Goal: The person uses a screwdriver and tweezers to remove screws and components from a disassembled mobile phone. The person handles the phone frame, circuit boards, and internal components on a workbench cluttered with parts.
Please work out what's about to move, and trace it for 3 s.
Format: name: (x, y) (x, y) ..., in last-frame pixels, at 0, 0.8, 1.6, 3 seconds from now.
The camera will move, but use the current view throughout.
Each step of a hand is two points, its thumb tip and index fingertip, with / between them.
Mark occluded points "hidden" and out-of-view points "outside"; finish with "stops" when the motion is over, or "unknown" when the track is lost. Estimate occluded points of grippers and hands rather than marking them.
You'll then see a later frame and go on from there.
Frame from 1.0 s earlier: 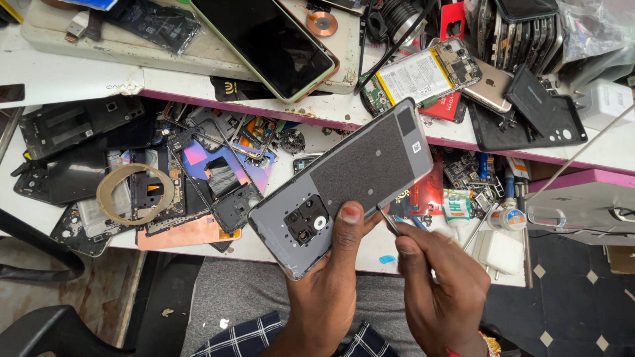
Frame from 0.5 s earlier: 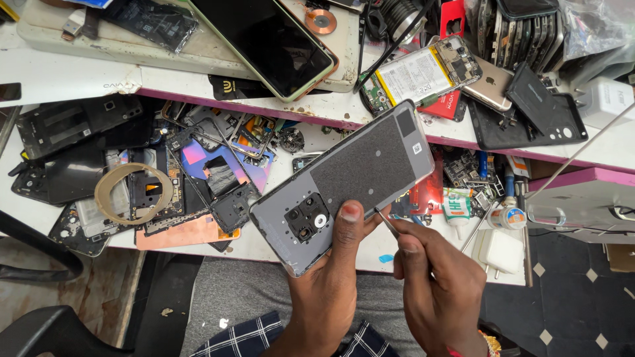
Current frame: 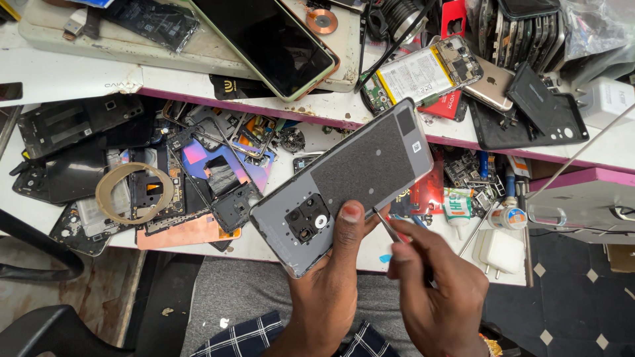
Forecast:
gray phone without back cover: (342, 187) (342, 191) (347, 192) (352, 174)
left hand: (353, 212)/(356, 185) (353, 215)/(358, 188) (354, 218)/(364, 199) (329, 213)/(340, 218)
right hand: (399, 241)/(400, 223) (395, 238)/(391, 231) (383, 246)/(387, 236) (400, 239)/(408, 228)

